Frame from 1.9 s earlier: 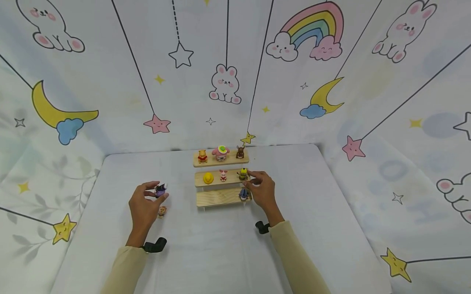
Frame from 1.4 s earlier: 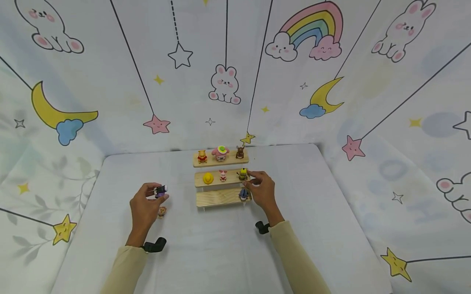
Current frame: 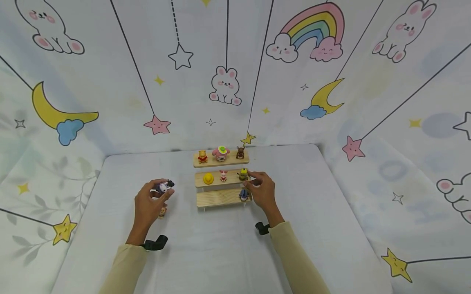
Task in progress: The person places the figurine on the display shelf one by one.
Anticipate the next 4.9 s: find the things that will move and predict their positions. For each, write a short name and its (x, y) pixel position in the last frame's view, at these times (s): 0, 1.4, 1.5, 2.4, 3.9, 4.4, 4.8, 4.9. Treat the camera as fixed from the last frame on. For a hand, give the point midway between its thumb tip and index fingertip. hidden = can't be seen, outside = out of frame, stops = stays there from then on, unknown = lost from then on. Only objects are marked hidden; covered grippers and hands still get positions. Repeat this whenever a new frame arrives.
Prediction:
purple and black figurine: (165, 188) (170, 186) (171, 185) (195, 191) (226, 195) stops
left hand: (170, 187) (172, 182) (172, 182) (196, 189) (228, 194) stops

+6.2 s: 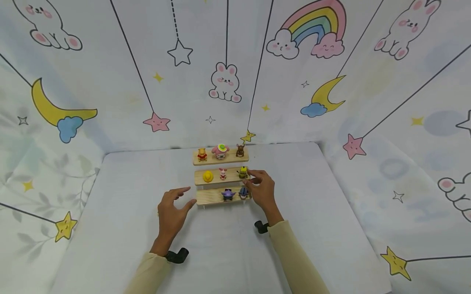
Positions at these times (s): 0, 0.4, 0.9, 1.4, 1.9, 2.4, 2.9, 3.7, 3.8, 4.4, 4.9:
small peach-colored figurine: (162, 210) (162, 210) (162, 210) (162, 210) (162, 209) (162, 209) (169, 199) (189, 196) (193, 195) (206, 195) (208, 196)
left hand: (194, 194) (180, 196) (165, 200) (163, 205) (163, 207) (163, 208) (170, 198) (192, 194) (196, 194) (209, 194) (211, 194)

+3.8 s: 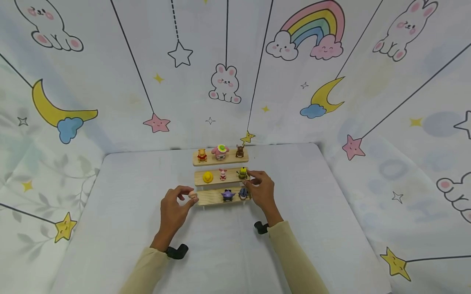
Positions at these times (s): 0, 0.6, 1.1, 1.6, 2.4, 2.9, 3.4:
small peach-colored figurine: (193, 195) (206, 195) stops
left hand: (196, 195) (209, 194) stops

